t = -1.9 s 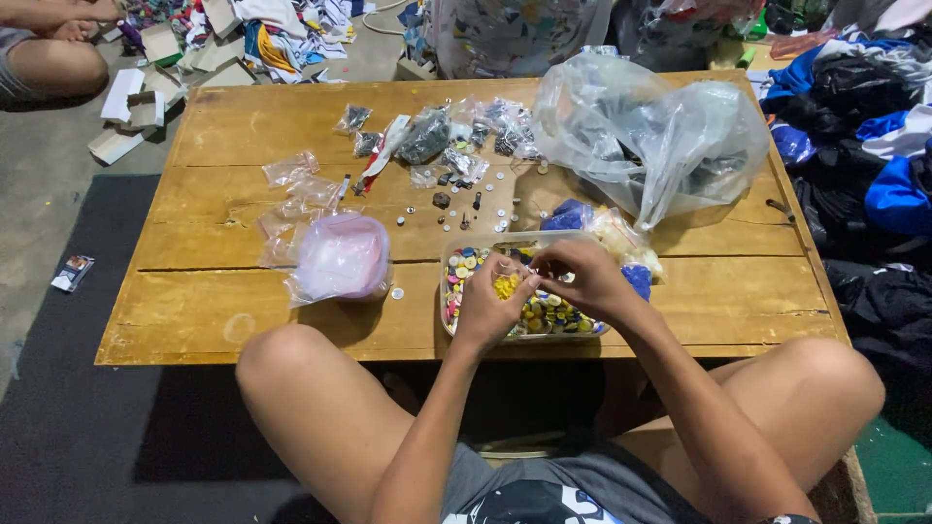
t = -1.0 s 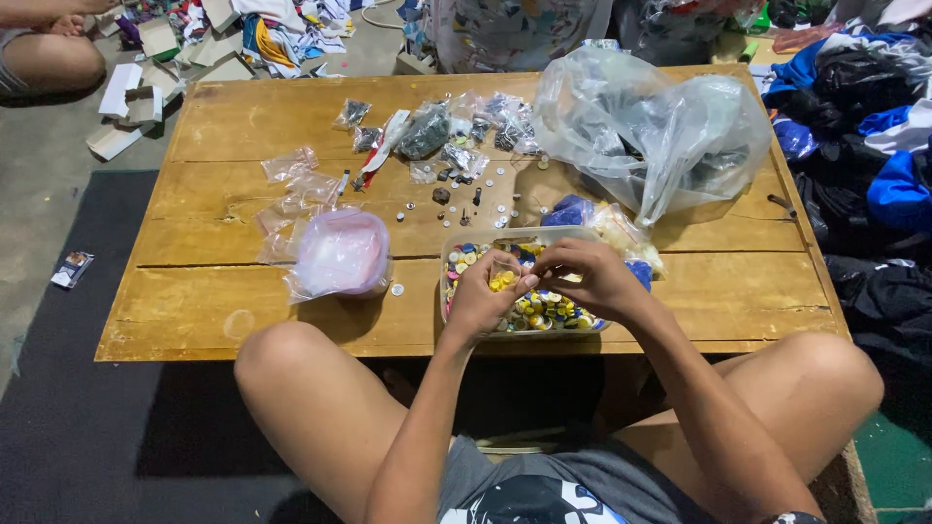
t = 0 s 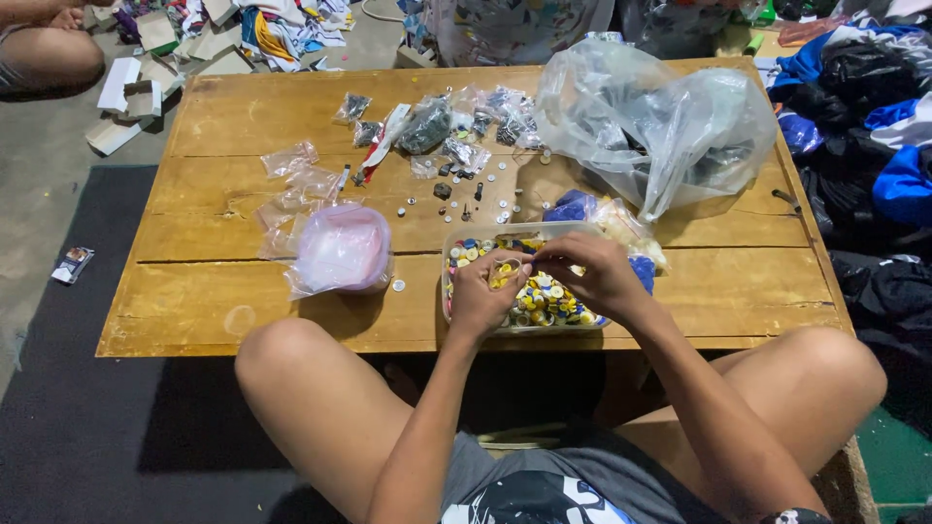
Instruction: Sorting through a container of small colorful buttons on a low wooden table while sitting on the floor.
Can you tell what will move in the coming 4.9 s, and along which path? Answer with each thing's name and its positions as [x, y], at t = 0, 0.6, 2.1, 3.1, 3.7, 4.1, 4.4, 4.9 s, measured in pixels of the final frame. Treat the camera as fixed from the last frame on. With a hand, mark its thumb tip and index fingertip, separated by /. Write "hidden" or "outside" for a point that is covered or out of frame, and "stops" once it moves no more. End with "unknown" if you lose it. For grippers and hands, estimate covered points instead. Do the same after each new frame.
small clear bag of yellow buttons: [505, 274] [502, 277] [509, 292] [503, 283] [491, 269] [489, 265] [493, 269] [485, 270]
small white button: hidden hidden hidden hidden [545, 206] [534, 189] stops
left hand: [530, 267]/[533, 256] [528, 273]/[534, 265] [527, 290]/[534, 287] [516, 281]/[526, 271] [525, 266]/[500, 258] [508, 257]/[491, 249] [514, 262]/[509, 259] [514, 265]/[498, 242]
right hand: [542, 267]/[533, 258] [544, 275]/[529, 269] [549, 290]/[535, 294] [530, 274]/[525, 262] [558, 220]/[548, 201] [562, 296]/[557, 276] [561, 272]/[548, 262] [564, 255]/[550, 241]

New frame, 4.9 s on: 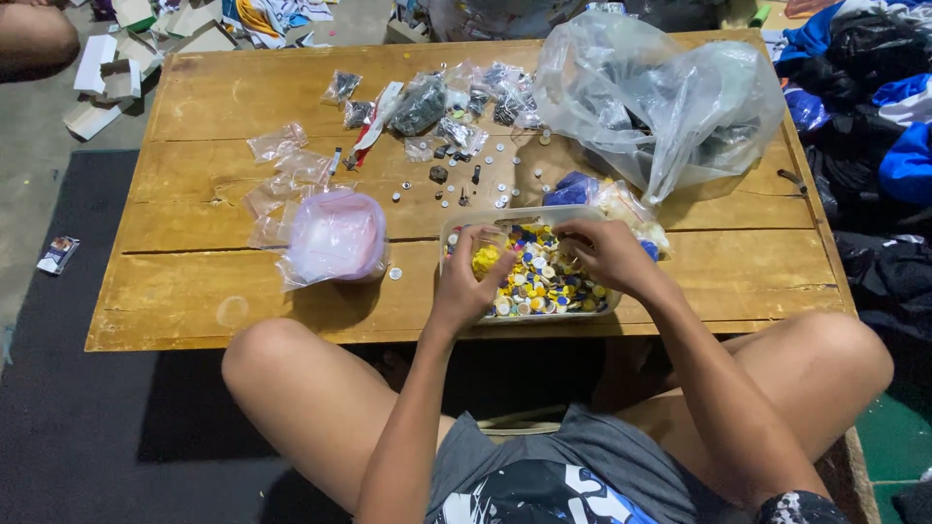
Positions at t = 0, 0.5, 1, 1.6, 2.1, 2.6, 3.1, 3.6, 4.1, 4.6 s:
small clear bag of yellow buttons: [486, 258] [491, 261] [508, 270] [502, 262] [498, 261] [507, 268] [501, 263] [494, 261] [501, 262] [517, 271]
left hand: [517, 253]/[499, 228] [520, 251]/[508, 227] [532, 275]/[523, 252] [524, 256]/[520, 250] [521, 252]/[514, 247] [531, 268]/[521, 244] [527, 255]/[519, 240] [519, 248]/[511, 235] [524, 257]/[518, 240] [527, 284]/[528, 247]
right hand: [567, 240]/[552, 226] [571, 264]/[562, 255] [561, 253]/[550, 247] [556, 278]/[549, 276] [541, 280]/[527, 276] [546, 253]/[537, 236] [544, 263]/[529, 253] [538, 275]/[524, 266] [551, 252]/[536, 241] [535, 263]/[523, 251]

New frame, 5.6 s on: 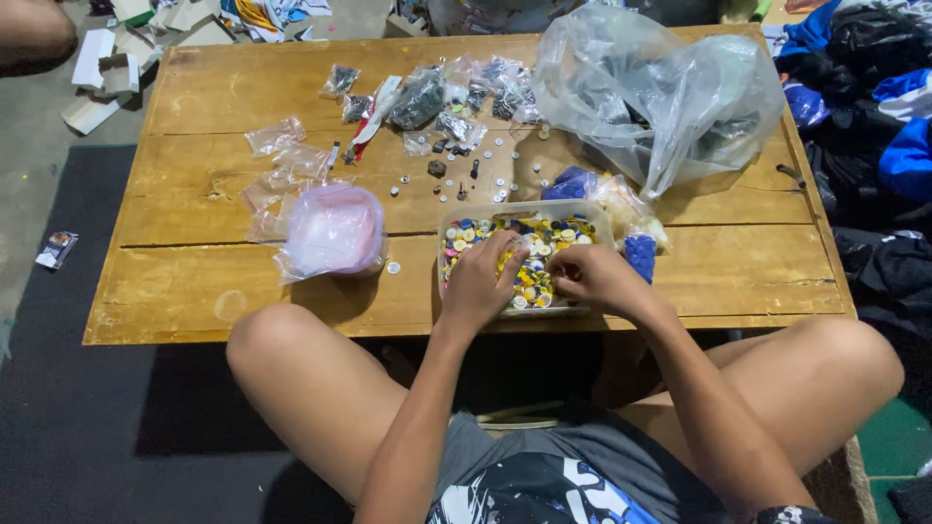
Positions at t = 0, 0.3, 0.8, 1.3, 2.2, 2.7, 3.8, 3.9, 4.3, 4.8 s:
small clear bag of yellow buttons: [508, 258] [507, 257] [509, 259] [508, 259] [507, 260] [492, 233] stops
left hand: [529, 253]/[522, 241] [530, 252]/[521, 241] [528, 252]/[523, 241] [527, 254]/[519, 241] [535, 257]/[523, 239] [505, 246]/[484, 200] [508, 242]/[501, 221] [509, 245]/[503, 220] [510, 245]/[503, 223] [514, 245]/[509, 225]
right hand: [556, 285]/[549, 272] [560, 265]/[547, 261] [559, 254]/[546, 242] [553, 250]/[542, 234] [561, 235]/[546, 223] [542, 278]/[530, 266] [551, 279]/[541, 272] [549, 281]/[539, 270] [553, 265]/[539, 249] [555, 255]/[547, 237]

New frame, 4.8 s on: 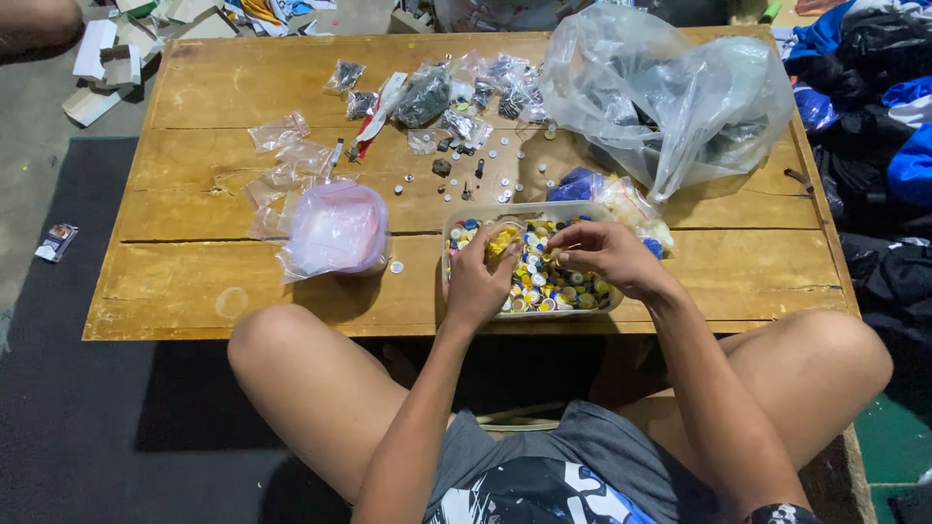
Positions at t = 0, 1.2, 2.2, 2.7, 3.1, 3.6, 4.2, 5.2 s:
small clear bag of yellow buttons: [501, 242] [504, 242] [524, 263] [512, 259] [505, 254] [512, 259] [503, 254] [496, 252]
left hand: [520, 247]/[515, 227] [521, 247]/[515, 227] [548, 281]/[530, 241] [534, 253]/[523, 244] [526, 246]/[517, 236] [539, 258]/[525, 247] [523, 242]/[515, 235] [518, 243]/[507, 234]
right hand: [560, 258]/[552, 240] [551, 249]/[543, 233] [548, 250]/[542, 235] [565, 231]/[555, 218] [551, 280]/[544, 266] [564, 243]/[553, 230] [544, 248]/[536, 234] [571, 245]/[557, 232]

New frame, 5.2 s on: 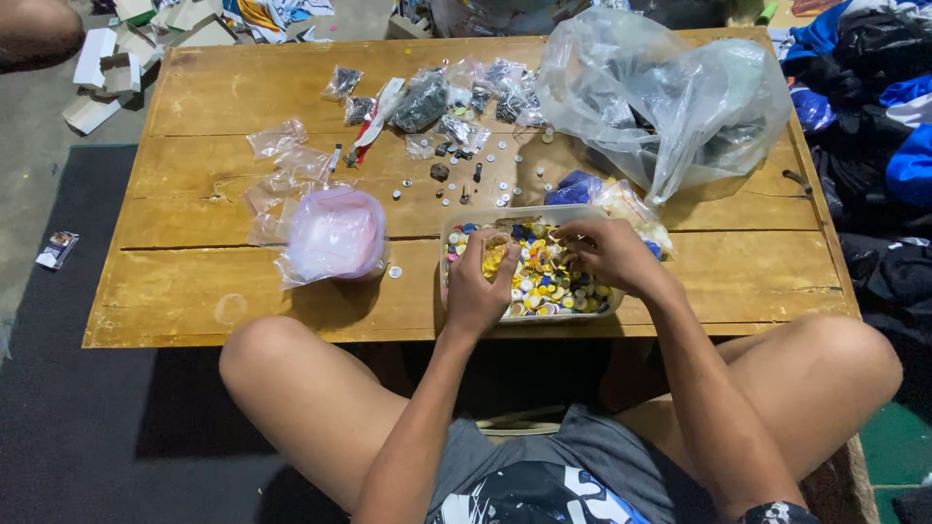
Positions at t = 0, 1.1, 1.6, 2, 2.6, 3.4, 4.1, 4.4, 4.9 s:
right hand: [569, 248]/[555, 235] [548, 251]/[533, 238] [566, 240]/[548, 226] [575, 307]/[556, 248] [537, 266]/[522, 243] [534, 274]/[530, 261] [542, 260]/[537, 255] [538, 278]/[533, 278] [540, 291]/[537, 281]

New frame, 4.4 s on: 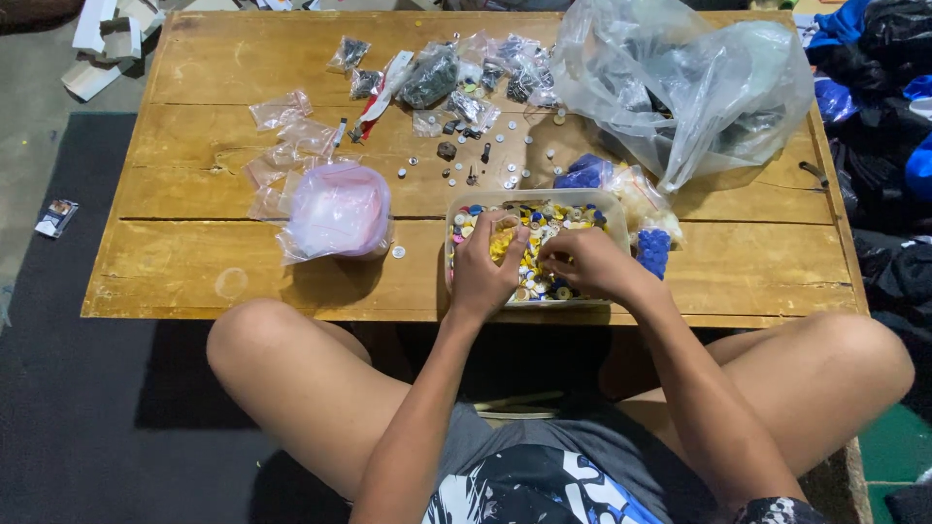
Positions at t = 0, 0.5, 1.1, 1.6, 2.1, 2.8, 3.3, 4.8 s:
small clear bag of yellow buttons: [502, 242] [501, 242] [510, 245] [531, 252] [532, 252] [534, 253] [536, 250] [520, 251]
left hand: [527, 230]/[513, 220] [526, 229]/[514, 219] [533, 234]/[523, 225] [541, 270]/[540, 236] [540, 270]/[538, 233] [543, 270]/[535, 239] [542, 266]/[538, 237] [541, 245]/[531, 237]
right hand: [545, 264]/[540, 264] [546, 278]/[544, 267] [571, 240]/[553, 231] [557, 237]/[539, 219] [559, 236]/[538, 223] [546, 232]/[534, 224] [565, 225]/[540, 211] [579, 235]/[572, 228]

